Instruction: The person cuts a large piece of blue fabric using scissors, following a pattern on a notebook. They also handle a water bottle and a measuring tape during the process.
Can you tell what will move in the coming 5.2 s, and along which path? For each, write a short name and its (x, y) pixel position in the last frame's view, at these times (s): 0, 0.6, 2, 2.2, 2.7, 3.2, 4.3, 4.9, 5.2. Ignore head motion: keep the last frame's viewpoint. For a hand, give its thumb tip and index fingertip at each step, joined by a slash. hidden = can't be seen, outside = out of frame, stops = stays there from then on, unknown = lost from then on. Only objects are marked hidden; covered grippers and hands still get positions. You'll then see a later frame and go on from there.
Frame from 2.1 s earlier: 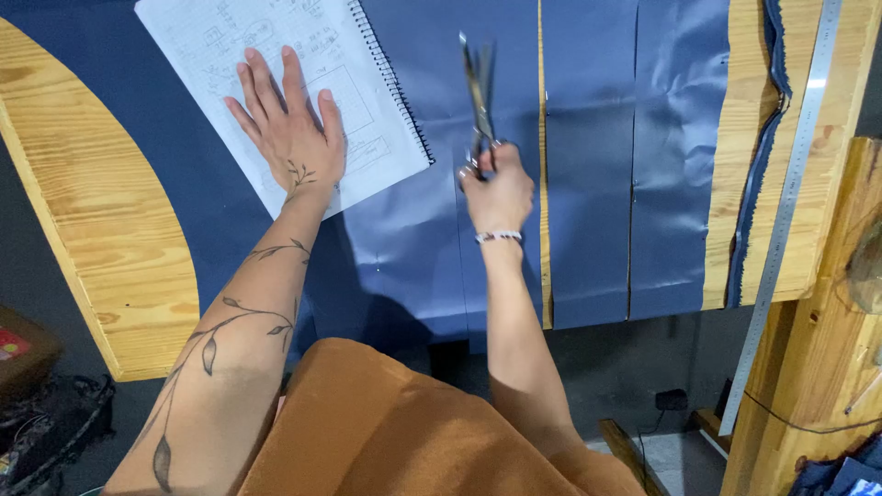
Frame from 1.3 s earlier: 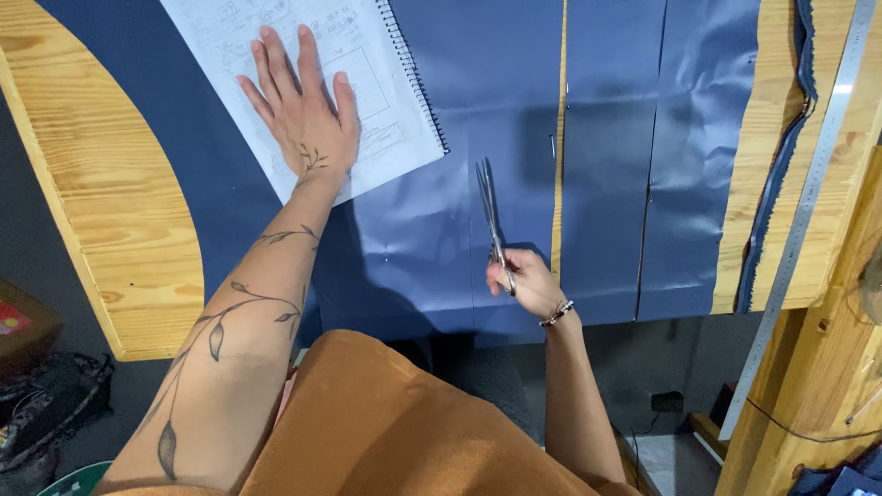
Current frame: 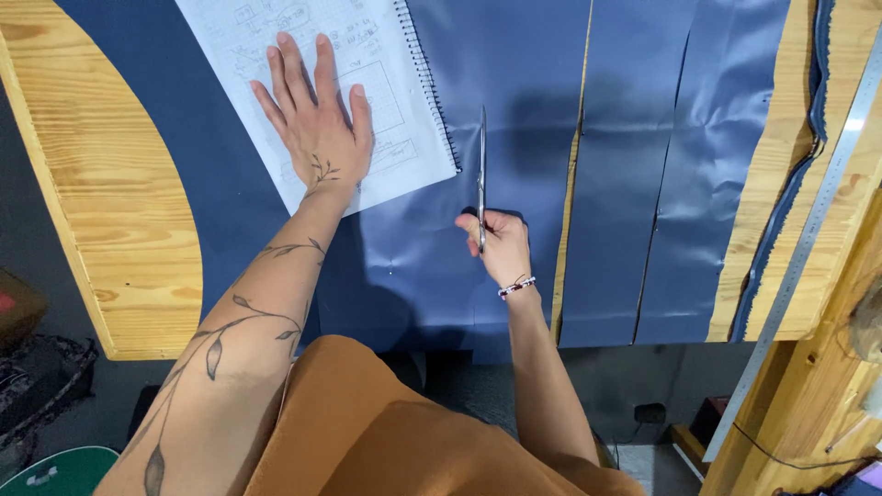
metal scissors: (482, 186) (482, 170) (484, 99) (485, 96) (487, 71) (487, 57) (487, 18) (487, 1) outside
right hand: (457, 216)/(470, 249) (460, 203)/(458, 220) (460, 140)/(480, 184) (458, 141)/(487, 181) (460, 118)/(484, 162) (462, 103)/(483, 148) (459, 64)/(479, 115) (459, 46)/(481, 99) (464, 28)/(483, 85)

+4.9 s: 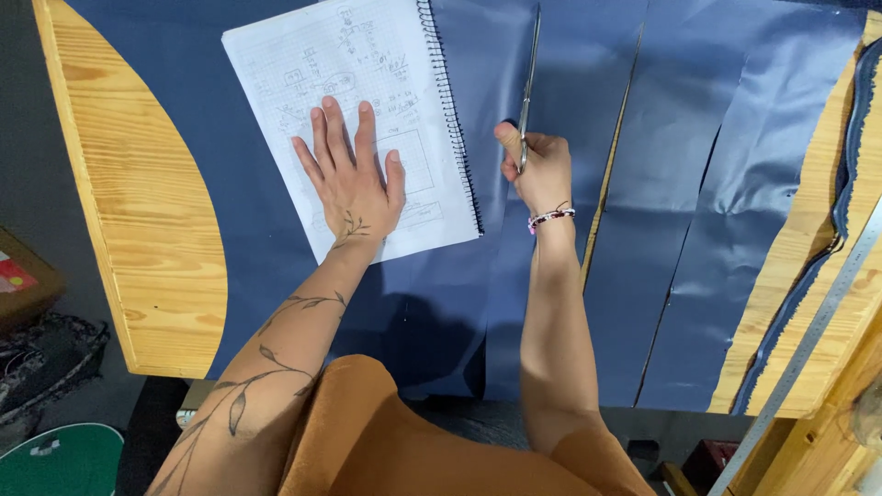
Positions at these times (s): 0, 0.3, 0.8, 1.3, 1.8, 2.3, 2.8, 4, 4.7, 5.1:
metal scissors: (528, 96) (529, 85) (530, 80) (531, 77) (532, 79) (569, 66) (684, 226) (688, 238) stops
cut strip of blue fabric: hidden hidden hidden hidden (550, 241) (550, 241) (550, 241) (539, 263) (550, 304) (541, 305)
left hand: (392, 149)/(368, 105) (393, 151)/(368, 106) (391, 151)/(368, 105) (395, 152)/(369, 107) (394, 155)/(367, 107) (396, 156)/(369, 107) (398, 147)/(370, 102) (512, 379)/(522, 357) (567, 335)/(554, 242) (561, 315)/(552, 250)
right hand: (494, 119)/(511, 167) (501, 105)/(513, 156) (500, 99)/(514, 149) (497, 98)/(513, 144) (495, 92)/(517, 139) (526, 71)/(533, 122) (661, 267)/(695, 260) (608, 345)/(611, 345) (660, 391)/(663, 390) (588, 381)/(586, 372)

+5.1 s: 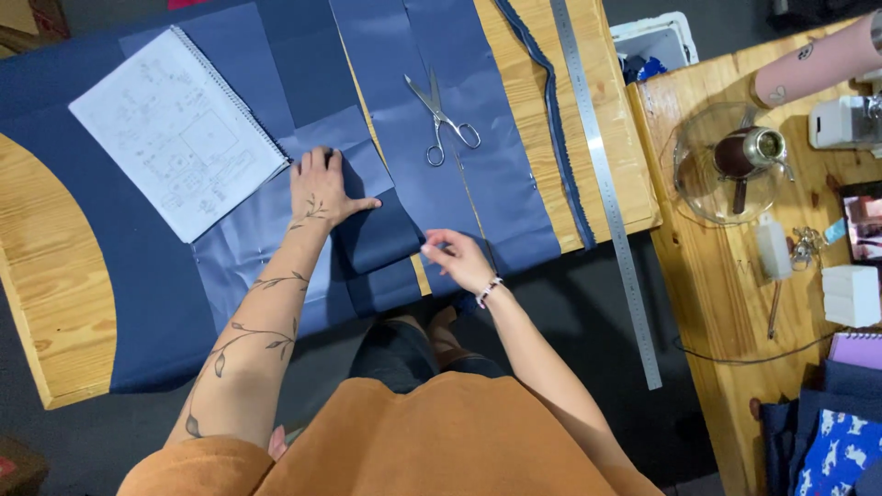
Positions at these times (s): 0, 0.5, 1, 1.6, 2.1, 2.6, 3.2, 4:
cut strip of blue fabric: (365, 209) (372, 206) (372, 207) (495, 202) (562, 144) (590, 113) stops
left hand: (377, 205)/(338, 154) (332, 148)/(317, 109) (338, 140)/(332, 128) (461, 123)/(462, 130) (569, 72)/(556, 71) (586, 155)/(587, 128) (562, 228)/(561, 208) (682, 200)/(663, 185)
right hand: (425, 251)/(426, 249) (411, 256)/(415, 257) (424, 253)/(427, 256) (576, 248)/(575, 249) (730, 263)/(729, 264) (753, 284)/(754, 281) (733, 264)/(751, 259) outside

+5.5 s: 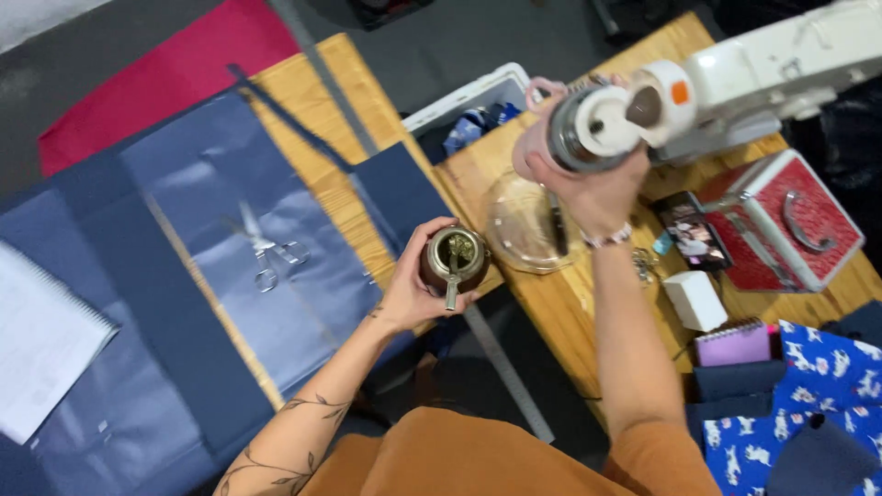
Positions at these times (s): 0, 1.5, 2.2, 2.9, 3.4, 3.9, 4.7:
pink thermos bottle: (568, 138) (325, 332) (389, 306) (417, 298) (464, 279) (503, 263) (581, 105)
brown mate cup with metal straw: (453, 259) (127, 466) (175, 424) (223, 392) (259, 367) (345, 317) (543, 427)
left hand: (482, 302)/(458, 224) outside/(174, 368) (226, 470)/(215, 328) (265, 439)/(253, 303) (303, 413)/(287, 281) (378, 371)/(358, 250) (501, 457)/(525, 345)
right hand: (513, 154)/(594, 104) (238, 381)/(139, 352) (316, 362)/(198, 320) (335, 368)/(241, 295) (397, 340)/(309, 267) (447, 313)/(456, 206) (559, 93)/(627, 71)

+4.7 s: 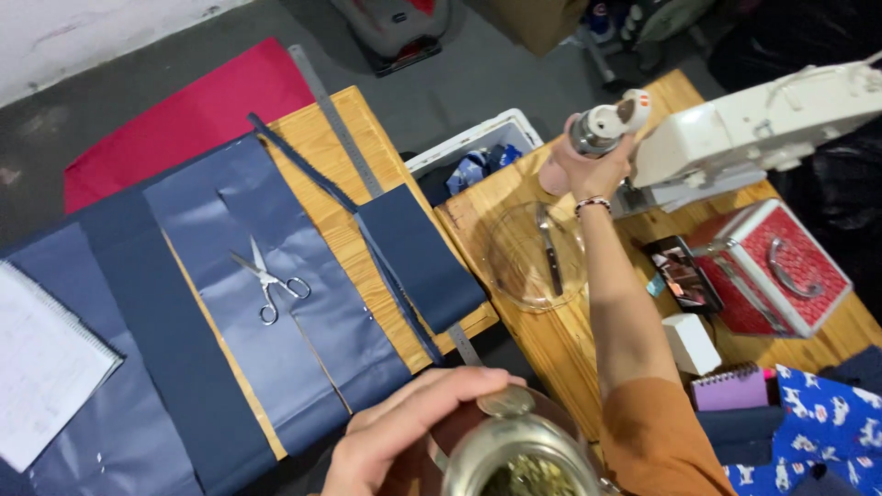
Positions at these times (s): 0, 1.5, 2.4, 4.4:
brown mate cup with metal straw: (521, 455) outside (616, 482) (533, 242)
left hand: (484, 480)/(514, 381) outside/(625, 448) (607, 490)/(628, 433) unknown
right hand: (558, 139)/(621, 120) (581, 125)/(607, 105) (577, 130)/(619, 116) (504, 250)/(549, 228)

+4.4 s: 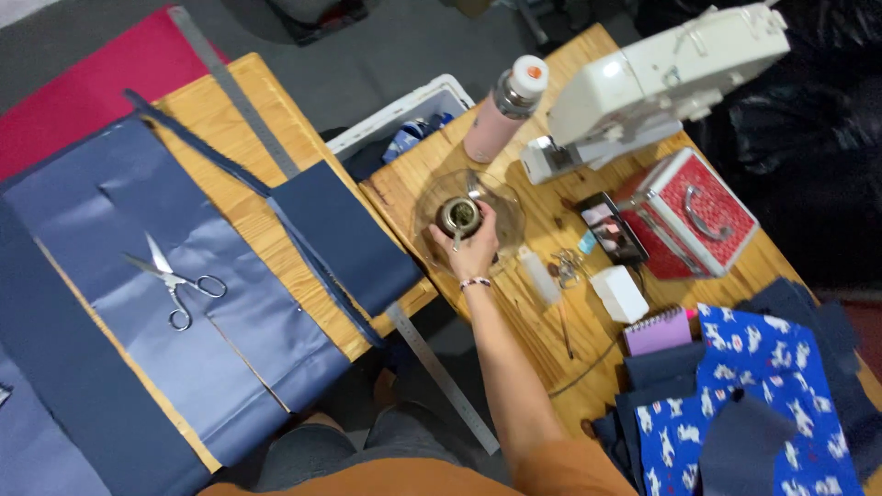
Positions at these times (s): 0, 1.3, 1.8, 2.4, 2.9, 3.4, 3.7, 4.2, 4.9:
metal scissors: (171, 280) (171, 280) (171, 280) (176, 287) (243, 247) (102, 327) (41, 326) (52, 289) (270, 289)
spiral notebook: outside outside outside outside outside outside outside outside (131, 318)
brown mate cup with metal straw: (460, 218) (423, 264) stops

